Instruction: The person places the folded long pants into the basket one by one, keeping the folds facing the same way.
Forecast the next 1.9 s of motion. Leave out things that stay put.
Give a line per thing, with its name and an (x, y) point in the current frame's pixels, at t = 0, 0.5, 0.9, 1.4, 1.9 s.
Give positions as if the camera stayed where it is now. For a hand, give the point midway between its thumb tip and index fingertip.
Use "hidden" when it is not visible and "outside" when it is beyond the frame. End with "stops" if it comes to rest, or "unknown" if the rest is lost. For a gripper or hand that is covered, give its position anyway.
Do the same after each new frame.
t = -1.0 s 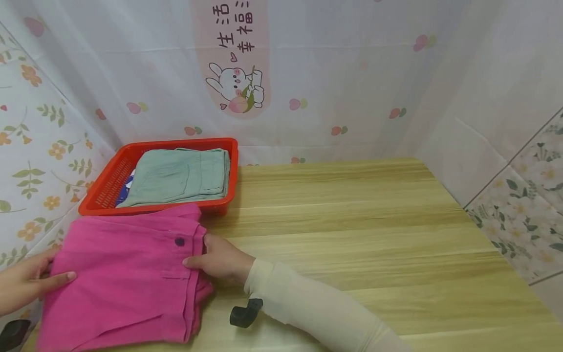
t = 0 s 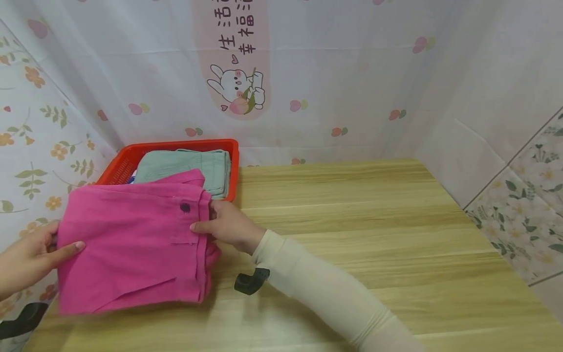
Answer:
folded pink pants: (138, 244) (146, 225) (152, 204) (157, 177) (159, 161)
left hand: (85, 237) (92, 222) (91, 203) (97, 174) (99, 157)
right hand: (192, 223) (202, 199) (207, 176) (213, 156) (213, 143)

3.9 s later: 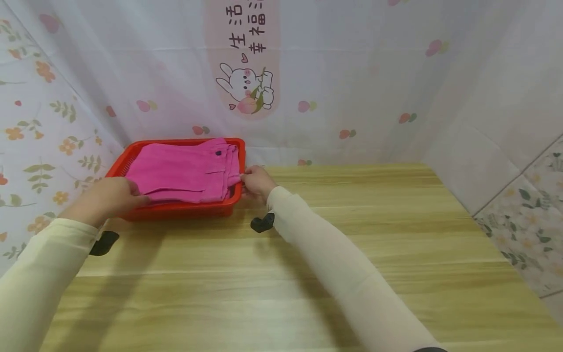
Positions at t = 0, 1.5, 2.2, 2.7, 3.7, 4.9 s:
left hand: (143, 204) (186, 197) (201, 198) unknown

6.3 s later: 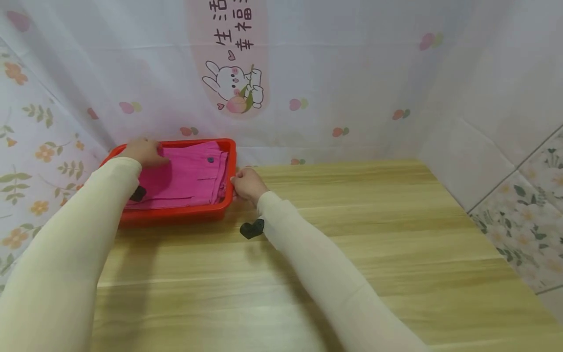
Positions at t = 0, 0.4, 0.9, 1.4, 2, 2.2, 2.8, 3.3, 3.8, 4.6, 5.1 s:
folded pink pants: (170, 177) (173, 177) (175, 177) (172, 177) (152, 171) (152, 171) (183, 178) (157, 154) (150, 160) (145, 163) (158, 175)
left hand: (168, 155) (171, 161) (171, 166) (180, 164) (224, 163) (225, 164) (221, 157) (210, 188) (214, 188) (207, 194) (209, 189)

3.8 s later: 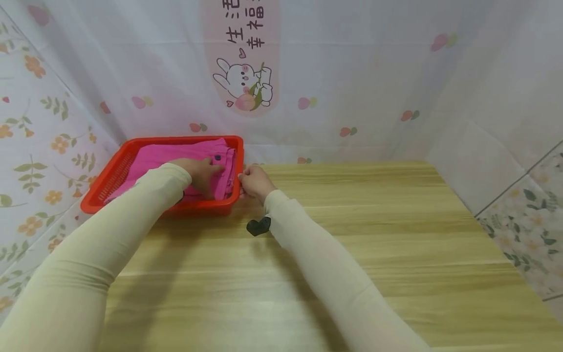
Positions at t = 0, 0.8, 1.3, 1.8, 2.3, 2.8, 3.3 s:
folded pink pants: (167, 157) (163, 161) (174, 172) stops
left hand: (221, 185) (215, 190) (217, 185) (154, 199) (141, 205) (148, 203) (186, 203)

